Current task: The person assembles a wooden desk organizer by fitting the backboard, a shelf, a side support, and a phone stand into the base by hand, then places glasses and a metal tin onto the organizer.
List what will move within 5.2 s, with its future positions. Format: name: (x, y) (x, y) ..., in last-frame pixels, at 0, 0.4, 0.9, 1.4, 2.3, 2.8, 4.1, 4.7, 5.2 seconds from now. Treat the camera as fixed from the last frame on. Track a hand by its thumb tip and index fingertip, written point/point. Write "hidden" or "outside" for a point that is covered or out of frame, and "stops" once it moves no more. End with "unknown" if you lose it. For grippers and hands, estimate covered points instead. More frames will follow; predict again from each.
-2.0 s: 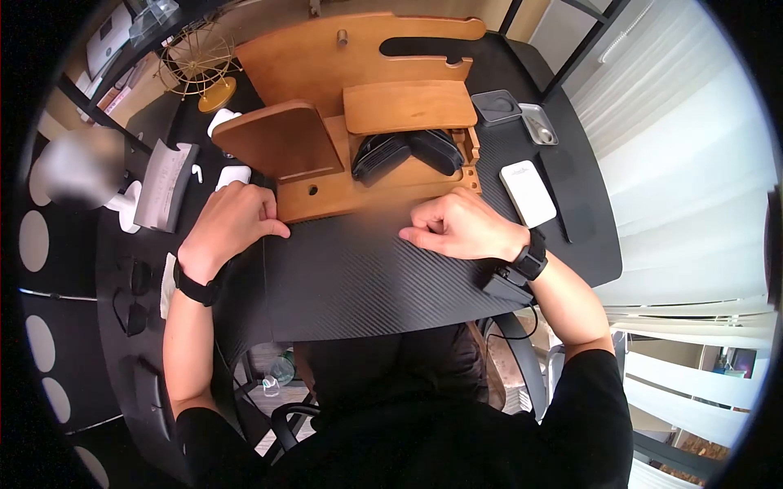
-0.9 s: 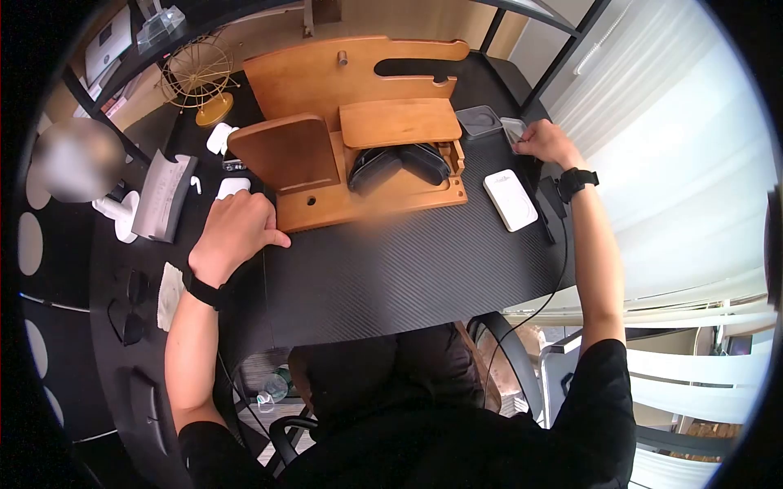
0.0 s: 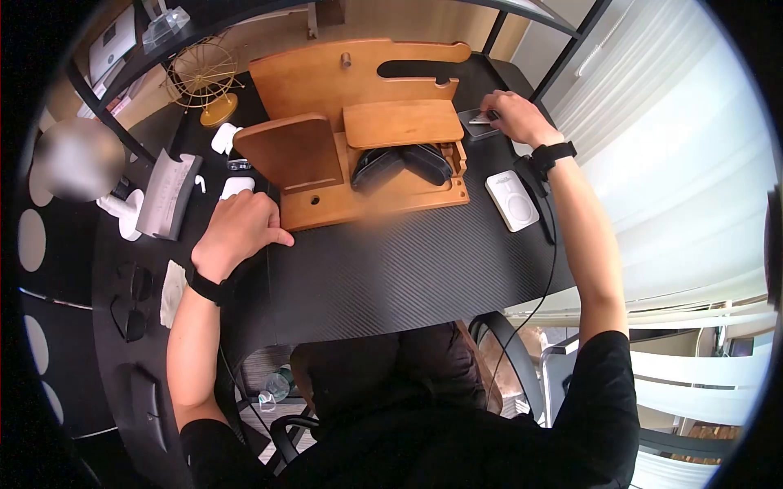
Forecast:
dark rectangular metal tin base: (480, 125) (480, 125) (480, 125) (480, 131) (476, 129) (481, 130) (480, 141) stops
silver rectangular metal tin lid: (521, 147) (521, 147) (521, 147) (521, 147) (521, 147) (521, 147) (482, 108) (479, 126) (481, 125)
right hand: (497, 125)/(486, 110) (490, 126)/(483, 113) (488, 136)/(478, 122) (486, 137)/(487, 121) (491, 137)/(493, 124) (489, 140)/(495, 129) (497, 116)/(503, 113) (486, 145)/(496, 132) (478, 144)/(494, 129)

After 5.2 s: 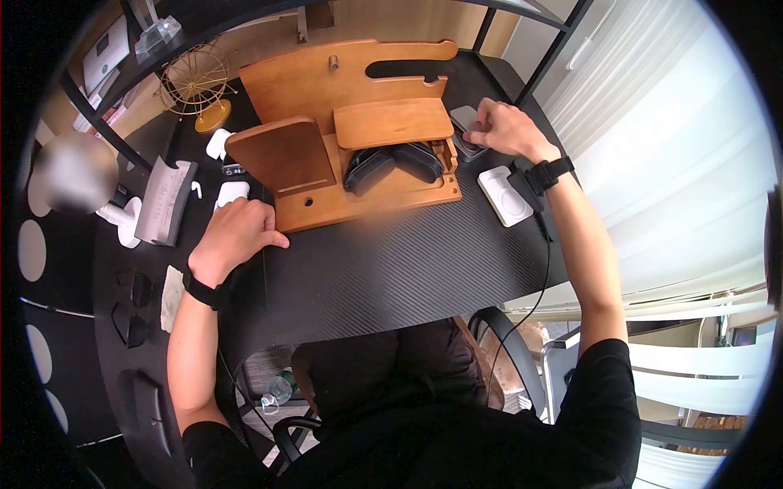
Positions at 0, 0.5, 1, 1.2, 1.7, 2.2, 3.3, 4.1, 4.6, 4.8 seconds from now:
dark rectangular metal tin base: (470, 142) (468, 141) (466, 137) (468, 138) (477, 94) (384, 118) stops
silver rectangular metal tin lid: (469, 121) (467, 129) (466, 128) (469, 130) (485, 88) (387, 113) stops
right hand: (469, 141)/(485, 125) (461, 151)/(474, 128) (459, 153)/(448, 117) (466, 155)/(449, 118) (490, 115)/(480, 71) (408, 134)/(383, 100) (403, 131)/(388, 98) (489, 214)/(509, 183) (407, 124)/(402, 93) (393, 132)/(390, 101)

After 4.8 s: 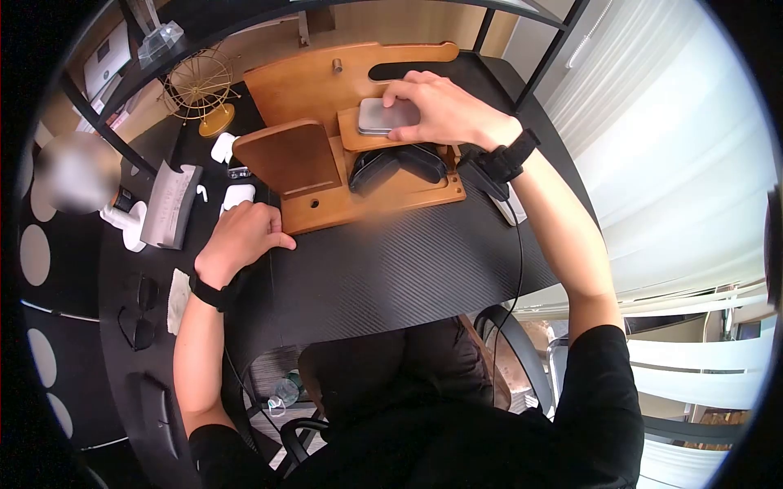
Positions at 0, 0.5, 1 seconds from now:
dark rectangular metal tin base: (390, 121) (491, 137) (515, 188)
silver rectangular metal tin lid: (390, 115) (491, 132) (517, 184)
right hand: (397, 133)/(393, 103) (498, 155)/(506, 125) (517, 204)/(530, 179)

